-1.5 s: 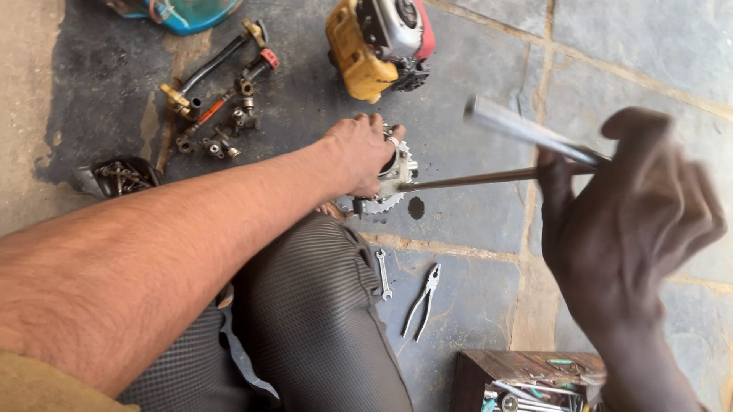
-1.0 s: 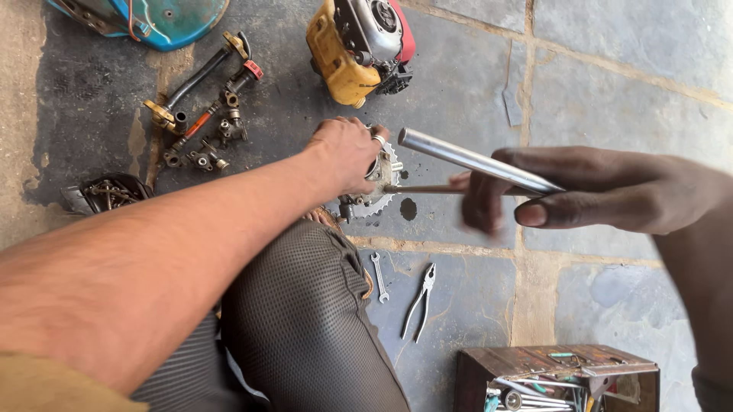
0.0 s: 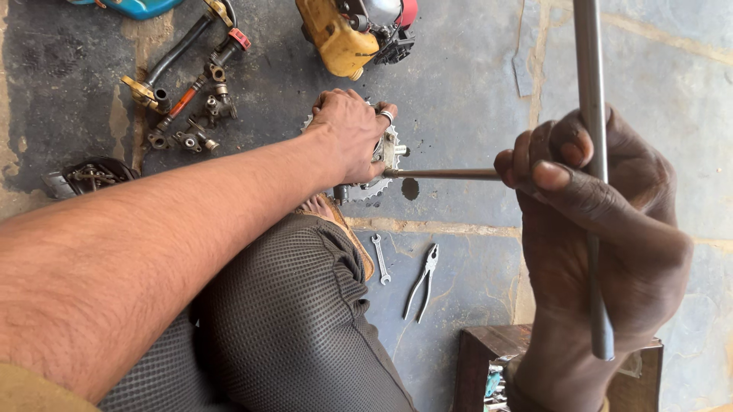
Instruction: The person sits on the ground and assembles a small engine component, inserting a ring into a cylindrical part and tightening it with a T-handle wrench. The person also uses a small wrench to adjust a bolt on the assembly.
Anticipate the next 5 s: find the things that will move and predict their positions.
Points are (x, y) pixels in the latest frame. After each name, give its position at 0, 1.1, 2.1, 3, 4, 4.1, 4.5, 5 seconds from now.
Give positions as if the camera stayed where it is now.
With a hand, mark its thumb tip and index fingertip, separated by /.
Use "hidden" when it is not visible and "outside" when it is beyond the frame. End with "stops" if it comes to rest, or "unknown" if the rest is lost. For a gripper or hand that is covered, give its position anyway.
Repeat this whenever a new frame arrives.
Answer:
steel T-handle socket wrench: (504, 175) (517, 112) (500, 82) (490, 77) (513, 126) (519, 128) (509, 144) (526, 150)
left hand: (378, 171)/(383, 103) (378, 163)/(393, 121) (375, 162)/(375, 118) (380, 171)/(381, 108) (369, 169)/(378, 107) (367, 169)/(377, 107) (378, 173)/(375, 112) (375, 177)/(392, 113)
right hand: (554, 172)/(570, 157) (662, 57)/(615, 112) outside (540, 27)/(544, 20) (495, 114)/(546, 76) (506, 106)/(553, 96) (593, 76)/(562, 131) (608, 109)/(590, 76)

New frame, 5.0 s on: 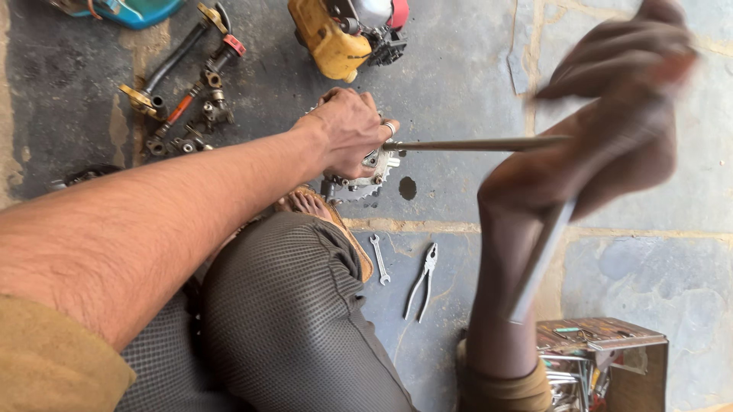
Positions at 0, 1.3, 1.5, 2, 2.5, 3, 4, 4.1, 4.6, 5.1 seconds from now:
steel T-handle socket wrench: (504, 144) (460, 193) (450, 198) (434, 213) (396, 218) (412, 218) (434, 185) (424, 184) (398, 207) (407, 214)
metal engine housing assembly: (364, 157) (362, 153) (361, 154) (356, 154) (354, 154) (344, 155) stops
left hand: (370, 176)/(384, 112) (356, 183)/(382, 107) (343, 186)/(398, 115) (315, 171)/(359, 136) (309, 178)/(356, 131) (320, 189)/(366, 131) (333, 168)/(358, 128) (332, 166)/(357, 126) (334, 175)/(359, 130) (337, 162)/(358, 131)
right hand: (579, 102)/(564, 70) (634, 163)/(574, 130) (624, 183)/(554, 132) (431, 231)/(496, 131) (416, 234)/(440, 201) (430, 242)/(449, 205) (493, 187)/(514, 199) (478, 163)/(506, 183) (468, 303)/(464, 296) (447, 301)/(461, 278)

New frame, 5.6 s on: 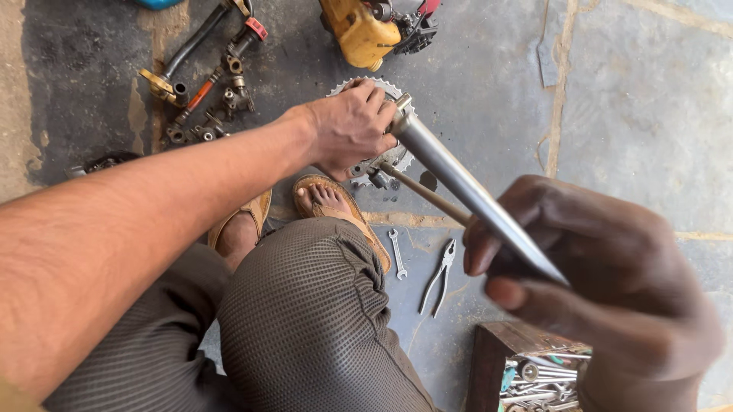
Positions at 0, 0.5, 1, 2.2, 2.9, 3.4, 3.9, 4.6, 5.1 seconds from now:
steel T-handle socket wrench: (470, 217) (498, 228) (477, 223) (472, 244) stops
metal engine housing assembly: (369, 140) (371, 139) (376, 134) (373, 117) (376, 97) (379, 101) stops
small open-ended wrench: (397, 254) (397, 254) (397, 254) (397, 254) (400, 248) (436, 190) (438, 104) (427, 118) (402, 125)
left hand: (349, 165)/(371, 122) (360, 179)/(394, 122) (374, 178)/(391, 126) (393, 152)/(376, 109) (400, 92)/(367, 34) (414, 65)/(366, 51) (418, 65)/(368, 65) (417, 76)/(376, 68) (413, 80)/(377, 65)
right hand: (481, 289)/(497, 278) (581, 278)/(544, 247) (477, 250)/(476, 240) (384, 265)/(399, 250) (392, 241)/(398, 242) (442, 207)/(429, 210) (454, 114)/(444, 127) (431, 134)/(417, 144) (390, 150)/(377, 164)

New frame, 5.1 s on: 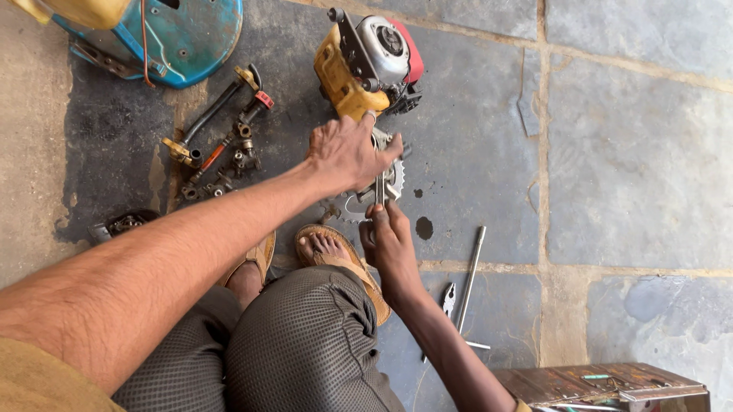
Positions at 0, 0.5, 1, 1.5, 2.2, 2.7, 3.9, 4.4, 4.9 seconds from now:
small open-ended wrench: (380, 189) (402, 211) (407, 181) (412, 193) (400, 206) (392, 215) (392, 186) (389, 186) (378, 193)
left hand: (398, 143)/(368, 130) (402, 146)/(370, 133) (406, 151)/(374, 133) (406, 183)/(389, 134) (382, 212)/(392, 180) (396, 185)/(388, 163) (379, 192)/(382, 152) (383, 179)/(381, 154) (379, 175)/(373, 152)
right hand: (380, 205)/(369, 218) (409, 229)/(401, 219) (418, 184)/(417, 183) (412, 191)/(410, 194) (401, 215)/(402, 222) (386, 214)/(382, 220) (399, 189)/(396, 184) (391, 191)/(386, 187) (380, 197)/(379, 202)

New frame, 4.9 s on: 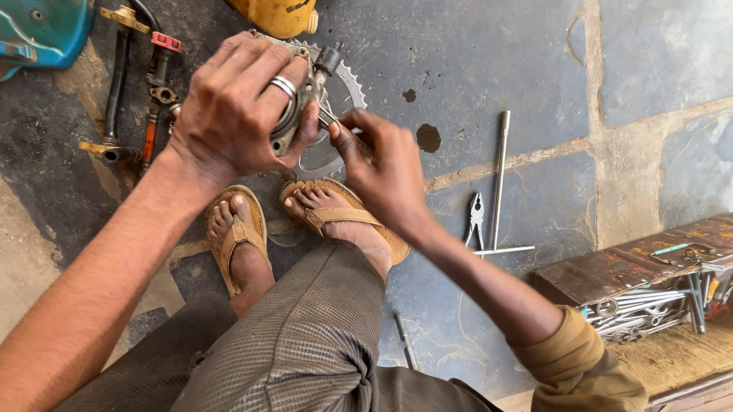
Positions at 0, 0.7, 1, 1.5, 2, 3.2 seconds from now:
metal engine housing assembly: (286, 97) (290, 102) (293, 113) (293, 114) (292, 114) (288, 108)
small open-ended wrench: (329, 124) (351, 143) (347, 125) (346, 113) (347, 117) (344, 148)
left hand: (314, 101)/(294, 67) (335, 142)/(304, 65) (327, 143)/(305, 82) (325, 142)/(305, 86) (326, 141)/(309, 87) (317, 133)/(309, 97)
right hand: (333, 129)/(338, 132) (354, 150)/(352, 148) (359, 129)/(361, 129) (353, 115)/(358, 111) (353, 120)/(360, 115) (344, 145)/(356, 142)

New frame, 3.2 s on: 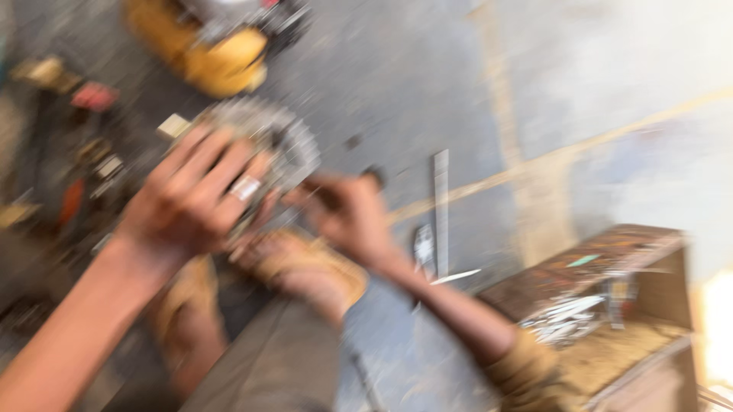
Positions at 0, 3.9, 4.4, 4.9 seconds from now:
metal engine housing assembly: (235, 169) hidden hidden (268, 147)
small open-ended wrench: (292, 200) hidden hidden (353, 246)

